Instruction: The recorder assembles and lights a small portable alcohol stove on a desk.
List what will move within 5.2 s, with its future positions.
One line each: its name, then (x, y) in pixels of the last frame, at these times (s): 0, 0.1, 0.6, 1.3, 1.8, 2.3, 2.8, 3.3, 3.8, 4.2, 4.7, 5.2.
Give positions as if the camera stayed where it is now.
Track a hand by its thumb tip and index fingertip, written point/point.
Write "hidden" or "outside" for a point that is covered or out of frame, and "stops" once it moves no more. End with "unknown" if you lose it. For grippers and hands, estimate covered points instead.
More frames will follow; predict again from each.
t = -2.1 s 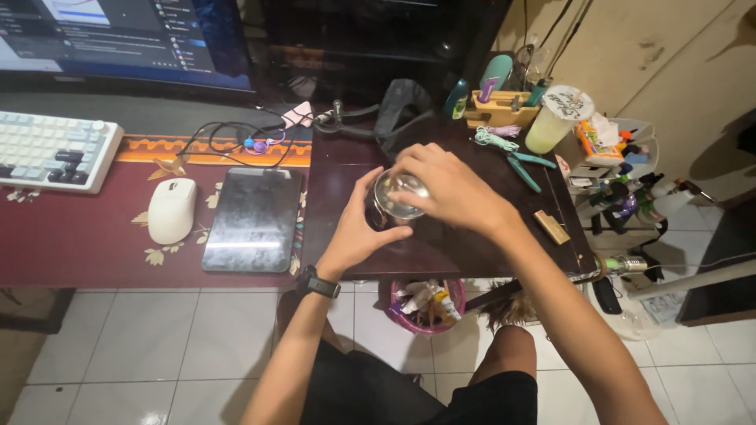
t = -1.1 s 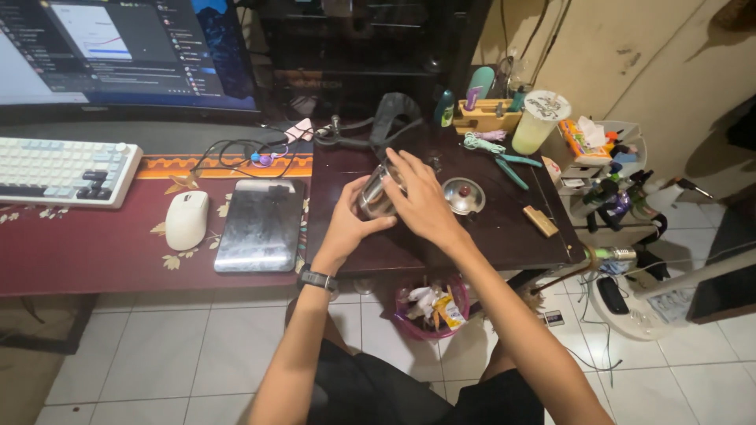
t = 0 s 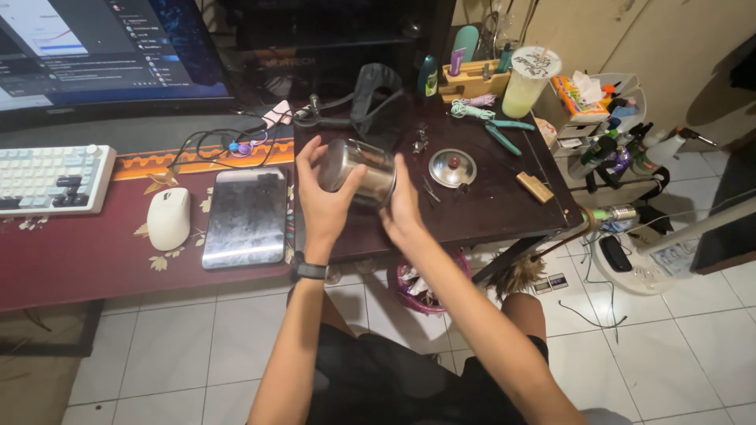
stainless steel mug: (358, 172) (365, 168) (358, 188) (371, 179) (361, 173) (342, 166) (345, 171) (343, 177) (344, 172) stops
grey gas canister: hidden hidden hidden (414, 126) (435, 163) (403, 198) stops
small white plastic cap: hidden hidden hidden (388, 137) (431, 138) (401, 192) stops
thin black string: hidden hidden hidden hidden hidden hidden (342, 191) hidden hidden hidden (503, 81) (534, 45)
left hand: (363, 171)/(319, 138) (367, 184)/(331, 142) (395, 213)/(364, 160) (392, 212)/(355, 158) (379, 204)/(337, 152) (365, 192)/(318, 148) (362, 190)/(318, 148) (361, 193)/(329, 151) (370, 197)/(324, 157) (370, 198)/(321, 158) stops
right hand: (402, 157)/(377, 154) (402, 140)/(383, 137) (345, 189)/(344, 154) (428, 110)/(409, 92) (457, 161)/(438, 140) (403, 224)/(415, 170) (399, 181)/(405, 146) (350, 179)/(350, 174) (467, 122)/(469, 119) (449, 143)/(449, 128) (499, 45)/(499, 44) outside

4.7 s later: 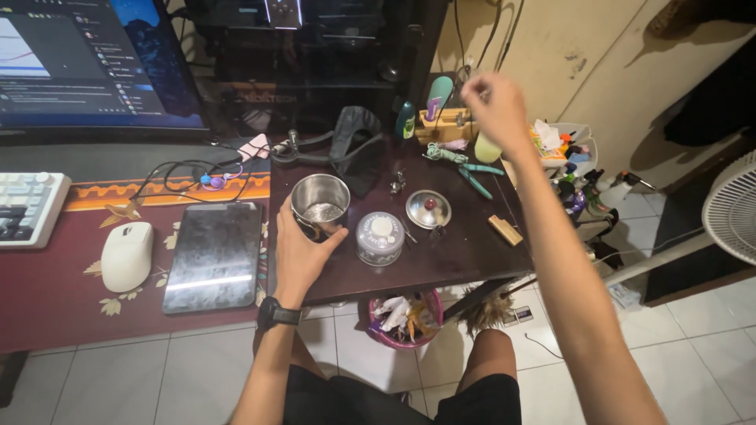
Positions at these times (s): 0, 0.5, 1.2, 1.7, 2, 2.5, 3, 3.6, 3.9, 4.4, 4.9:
thin black string: (470, 124) (498, 95) (482, 102) (388, 197) (394, 187) (394, 179) (397, 176) (410, 193) (429, 228) (399, 242) (435, 213)
left hand: (344, 233)/(293, 192) (342, 230)/(292, 191) (337, 221)/(276, 179) (390, 239)/(390, 213) (368, 227)/(380, 218) (348, 214)/(355, 213) (327, 205)/(337, 199) (335, 209)/(334, 201) (363, 222)/(361, 219) (388, 243)/(387, 236) (375, 237)/(379, 206)
right hand: (467, 92)/(466, 91) (519, 40)/(524, 47) (518, 62)/(518, 65) (415, 161)/(418, 157) (429, 149)/(434, 148) (445, 150)/(447, 151) (456, 151)/(459, 153) (477, 176)/(475, 172) (470, 199)/(467, 183) (407, 250)/(404, 241) (453, 208)/(452, 199)

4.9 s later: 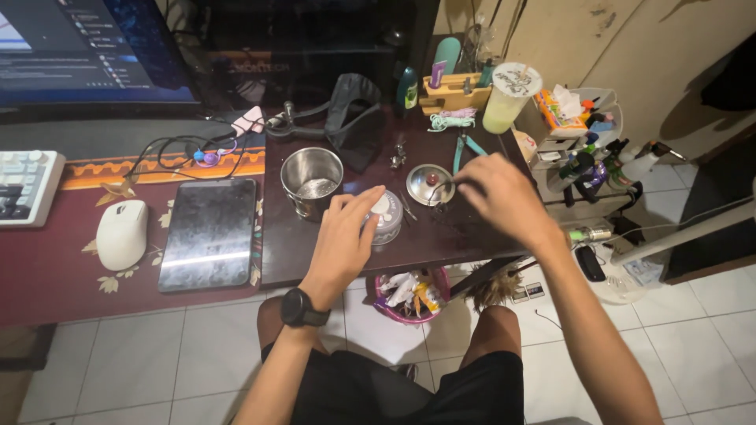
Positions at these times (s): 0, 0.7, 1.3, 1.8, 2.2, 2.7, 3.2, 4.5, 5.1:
grey gas canister: (384, 217) (375, 235) (373, 230) (370, 238) (361, 236) (365, 251) (369, 261) (373, 259) (369, 241)
small white plastic cap: (380, 204) (371, 223) (368, 219) (366, 226) (359, 224) (377, 229) (385, 242) (391, 240) (468, 245)
left hand: (377, 221)/(381, 189) (378, 236)/(379, 207) (381, 233)/(372, 208) (380, 241)/(370, 213) (383, 267)/(349, 204) (370, 259)/(367, 218) (384, 272)/(381, 233) (384, 264)/(383, 233) (381, 256)/(359, 210)
right hand: (462, 189)/(460, 179) (376, 263)/(386, 205) (361, 258)/(377, 198) (384, 247)/(387, 199) (384, 228)/(384, 215) (396, 245)/(399, 235) (403, 260)/(409, 252) (406, 257)/(415, 257) (488, 257)/(474, 268)

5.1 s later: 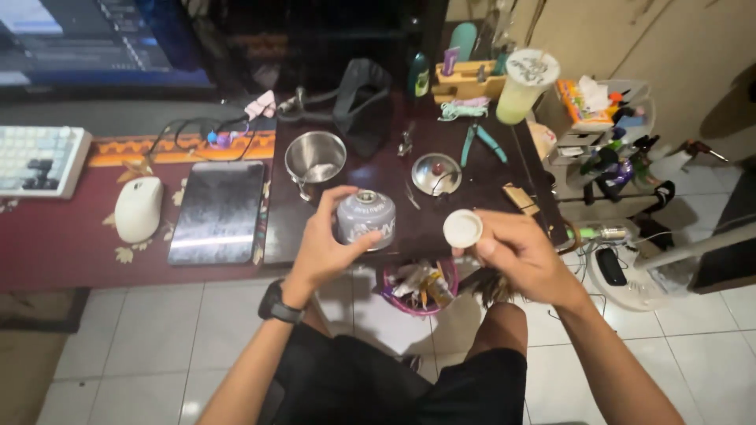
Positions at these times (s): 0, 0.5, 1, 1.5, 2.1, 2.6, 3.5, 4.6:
grey gas canister: (366, 220) (366, 212) (361, 204) stops
small white plastic cap: (462, 228) (460, 232) (450, 284) (411, 235) (377, 220) (364, 216) (369, 224) (371, 226)
teal-handled cutters: (478, 142) (478, 142) (478, 142) (478, 142) (483, 134) (513, 87) (391, 250) (393, 252)
left hand: (376, 235)/(357, 188) (381, 231)/(352, 184) (443, 303)/(445, 260) (412, 259)/(409, 228) (375, 240)/(375, 208) (363, 238)/(361, 204) (366, 243)/(371, 208) (368, 246)/(373, 212)
right hand: (478, 240)/(465, 250) (472, 252)/(466, 261) (451, 289)/(443, 289) (493, 169)/(494, 162) (479, 130)/(502, 123) (531, 85)/(490, 90) (396, 258)/(390, 253) (400, 259)/(397, 265)

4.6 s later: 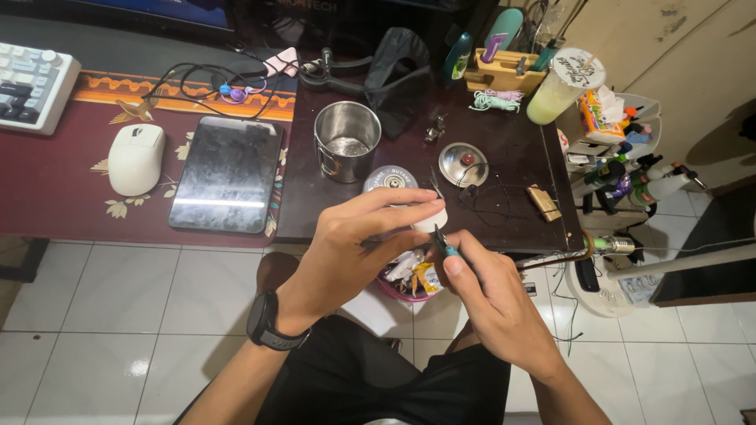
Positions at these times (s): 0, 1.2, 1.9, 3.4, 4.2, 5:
small white plastic cap: (431, 218) (430, 221) (420, 215) (431, 235) (428, 232) (436, 268)
teal-handled cutters: (448, 248) (453, 254) (478, 250) (454, 260) (476, 271) (470, 300)
left hand: (423, 238)/(438, 204) (420, 239)/(437, 208) (418, 237)/(423, 197) (429, 258)/(440, 223) (432, 256)/(446, 215) (440, 294)/(460, 254)
right hand: (449, 256)/(438, 260) (447, 258)/(452, 269) (476, 265)/(455, 239) (454, 272)/(438, 269) (452, 279)/(451, 235) (483, 311)/(467, 258)

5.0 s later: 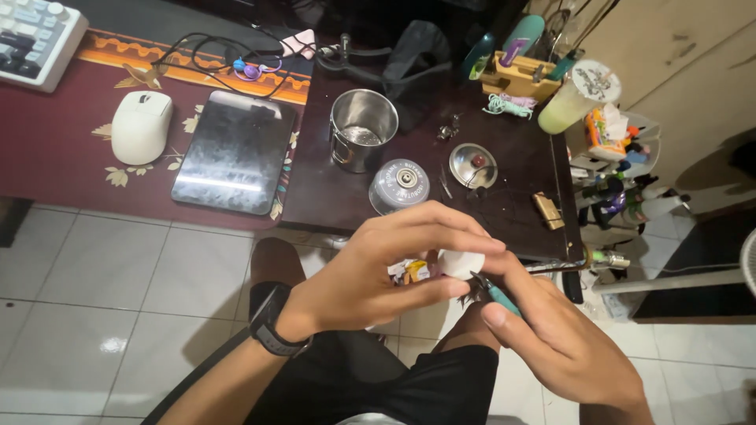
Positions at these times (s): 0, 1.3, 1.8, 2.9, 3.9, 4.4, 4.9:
teal-handled cutters: (499, 295) (510, 297) (511, 297) (513, 303) (507, 301) (504, 300) (543, 283)
left hand: (462, 288)/(487, 249) (462, 294)/(496, 251) (463, 299)/(489, 255) (468, 302)/(505, 257) (471, 302)/(506, 259) (461, 301)/(491, 255) (459, 287)/(479, 237)
right hand: (495, 309)/(481, 256) (509, 313)/(481, 264) (507, 314)/(486, 260) (519, 319)/(507, 258) (499, 314)/(471, 275) (484, 307)/(483, 286) (492, 290)/(495, 272)

